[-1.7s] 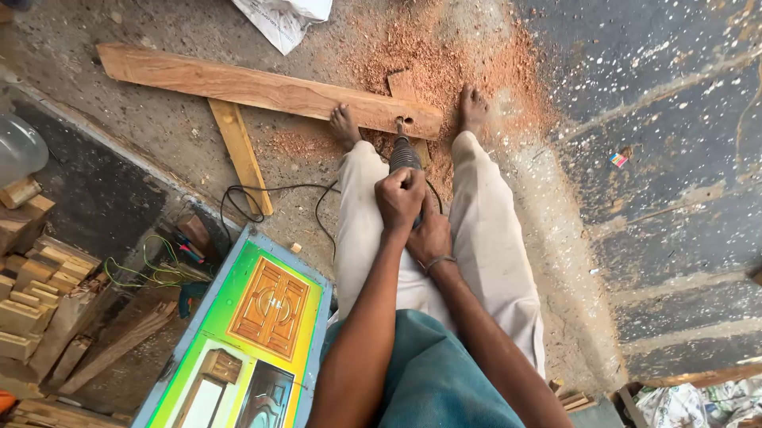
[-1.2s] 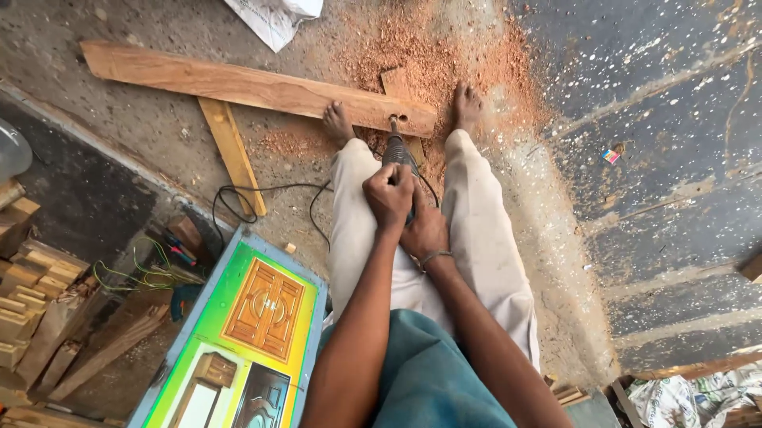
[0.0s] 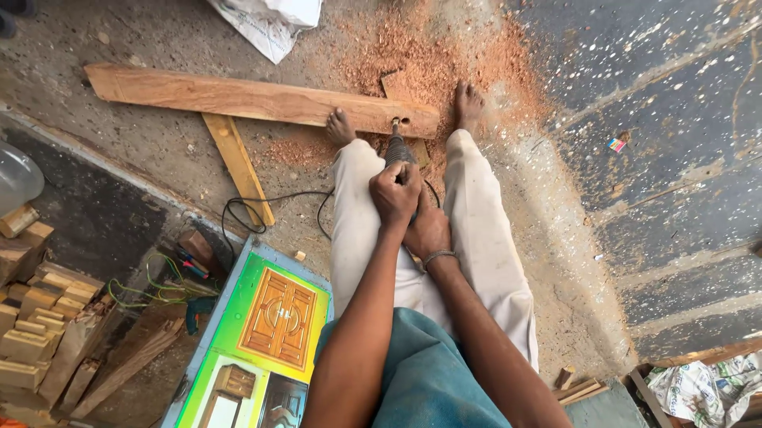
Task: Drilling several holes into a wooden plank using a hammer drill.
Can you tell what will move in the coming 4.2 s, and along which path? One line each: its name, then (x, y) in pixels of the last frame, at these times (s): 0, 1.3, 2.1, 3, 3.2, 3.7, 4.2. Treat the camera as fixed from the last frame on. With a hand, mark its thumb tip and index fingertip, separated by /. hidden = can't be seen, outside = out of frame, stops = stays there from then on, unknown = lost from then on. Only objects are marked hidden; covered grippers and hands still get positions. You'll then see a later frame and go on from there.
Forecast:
corded hammer drill: (400, 159) (401, 221) (275, 315) (311, 282) (310, 274) (277, 266) (271, 262)
left hand: (411, 162)/(404, 179) (387, 172)/(394, 178) outside (180, 424)/(225, 379) (133, 411)/(219, 360) outside/(114, 372) (21, 374)/(132, 329)
right hand: (393, 216)/(422, 177) (435, 279)/(441, 239) (424, 261)/(396, 239) (434, 231)/(419, 214) (437, 225)/(419, 211) (431, 215)/(408, 204) (417, 222)/(399, 210)

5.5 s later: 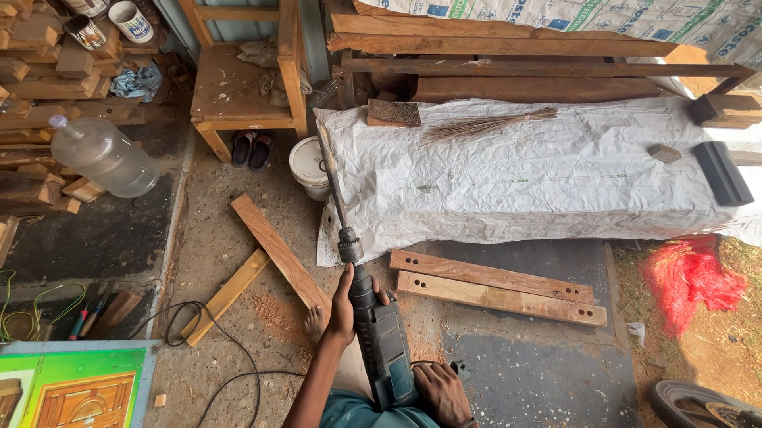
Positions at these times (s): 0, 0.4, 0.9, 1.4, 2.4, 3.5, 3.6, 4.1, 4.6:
left hand: (345, 265)/(367, 280) (343, 266)/(369, 289) (332, 263)/(371, 284) (329, 260)/(367, 285) (339, 274)/(373, 283) (312, 262)/(354, 284) (324, 264)/(351, 288) (332, 274)/(359, 278) (333, 282)/(357, 285)

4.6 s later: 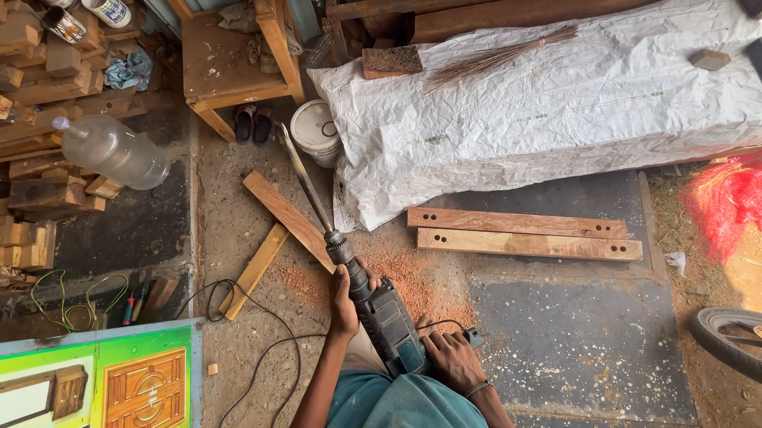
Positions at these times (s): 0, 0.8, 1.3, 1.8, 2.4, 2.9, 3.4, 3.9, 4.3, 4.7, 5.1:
corded hammer drill: (376, 308) (364, 337) (354, 376) (358, 330) (352, 363) (352, 343) stops
long reddish wooden plank with drilled holes: (310, 237) (310, 237) (310, 237) (310, 237) (310, 237) (310, 237) (310, 237) (363, 303) (366, 299) (365, 307) (379, 292)
left hand: (338, 265)/(363, 266) (295, 296)/(333, 293) (324, 318)/(330, 324) (349, 293)/(348, 298) (340, 337)/(339, 341) (347, 333)/(340, 338) (382, 355)/(382, 363) (375, 354)/(378, 359) stops
right hand: (433, 353)/(426, 338) (432, 367)/(428, 358) (412, 411)/(411, 406) (376, 364)/(377, 352) (390, 351)/(393, 333) (397, 339)/(396, 316) (396, 336)/(402, 308) (400, 346)/(407, 325) (397, 347)/(406, 316) (402, 348)/(406, 332) (411, 348)/(412, 340)

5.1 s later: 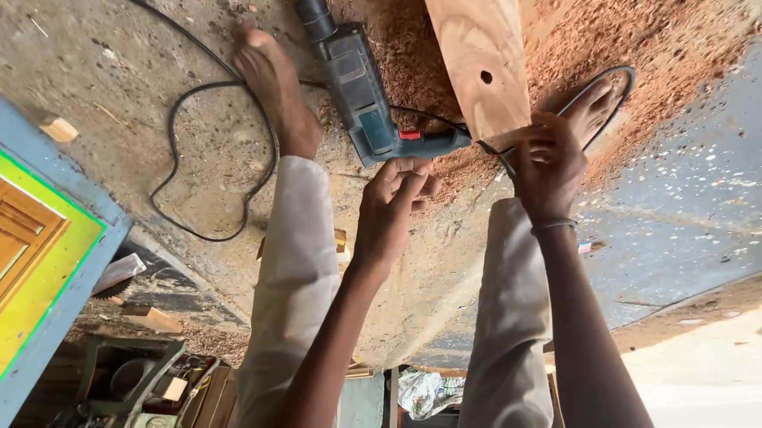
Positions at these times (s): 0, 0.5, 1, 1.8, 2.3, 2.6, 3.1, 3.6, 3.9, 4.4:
left hand: (423, 170)/(429, 173) (428, 173)/(433, 175) (429, 156)/(433, 157) (427, 169)/(416, 166) (450, 160)/(423, 144) (312, 108)/(306, 94) (322, 115)/(328, 103) (349, 120)/(337, 94) (368, 126)/(363, 103) (392, 135)/(387, 120)
right hand: (518, 138)/(535, 116) (456, 122)/(488, 66) (432, 190)/(441, 170) (445, 165)/(500, 95) (447, 149)/(500, 98) (548, 107)/(518, 62) (486, 103)/(485, 113) (513, 100)/(499, 93) (453, 139)/(508, 90) (472, 108)/(481, 91)

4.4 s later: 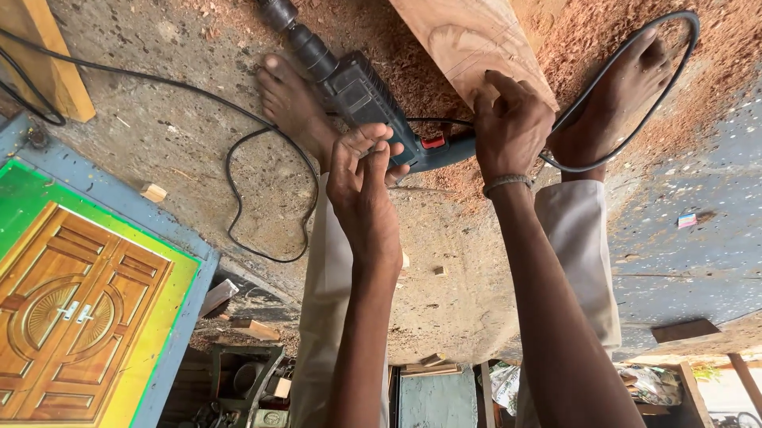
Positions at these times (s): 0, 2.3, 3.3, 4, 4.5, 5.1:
long reddish wooden plank with drilled holes: (470, 45) hidden (495, 61) (494, 55) (513, 59) (538, 64)
left hand: (382, 143)/(379, 129) (389, 153)/(385, 136) (360, 153)/(362, 136) (364, 152)/(367, 137) (364, 148)/(366, 132) (367, 159)/(364, 137)

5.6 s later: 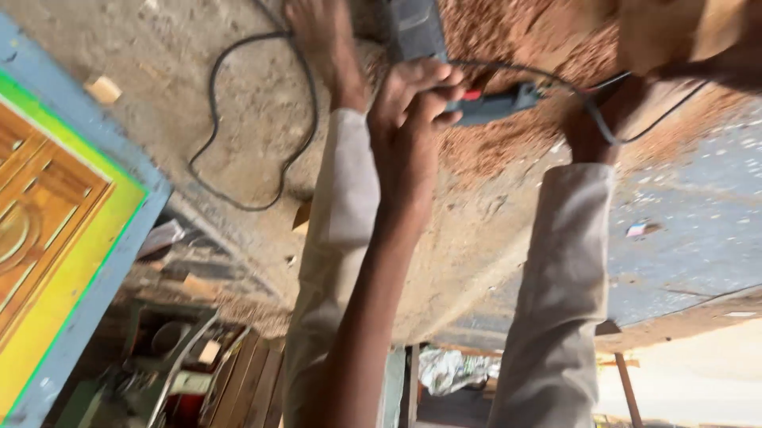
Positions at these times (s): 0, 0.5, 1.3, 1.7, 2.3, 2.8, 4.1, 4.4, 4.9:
long reddish wooden plank with drilled holes: (673, 30) (650, 7) (560, 30) (608, 19) (631, 22) (631, 22) (631, 22) (631, 22) outside
left hand: (438, 95)/(443, 75) (435, 93)/(438, 78) (430, 90)/(436, 73) (427, 86)/(434, 72) (439, 90)/(442, 79) (459, 82)/(461, 70) (454, 95)/(457, 90) (454, 111)/(460, 104) (454, 108)/(460, 97)
right hand: (611, 95)/outside (591, 66)/outside (553, 95)/(606, 13) (636, 65)/(651, 27) (602, 88)/(642, 46) (610, 81)/(614, 15) (526, 40)/outside (550, 24)/(542, 19) (551, 27)/outside

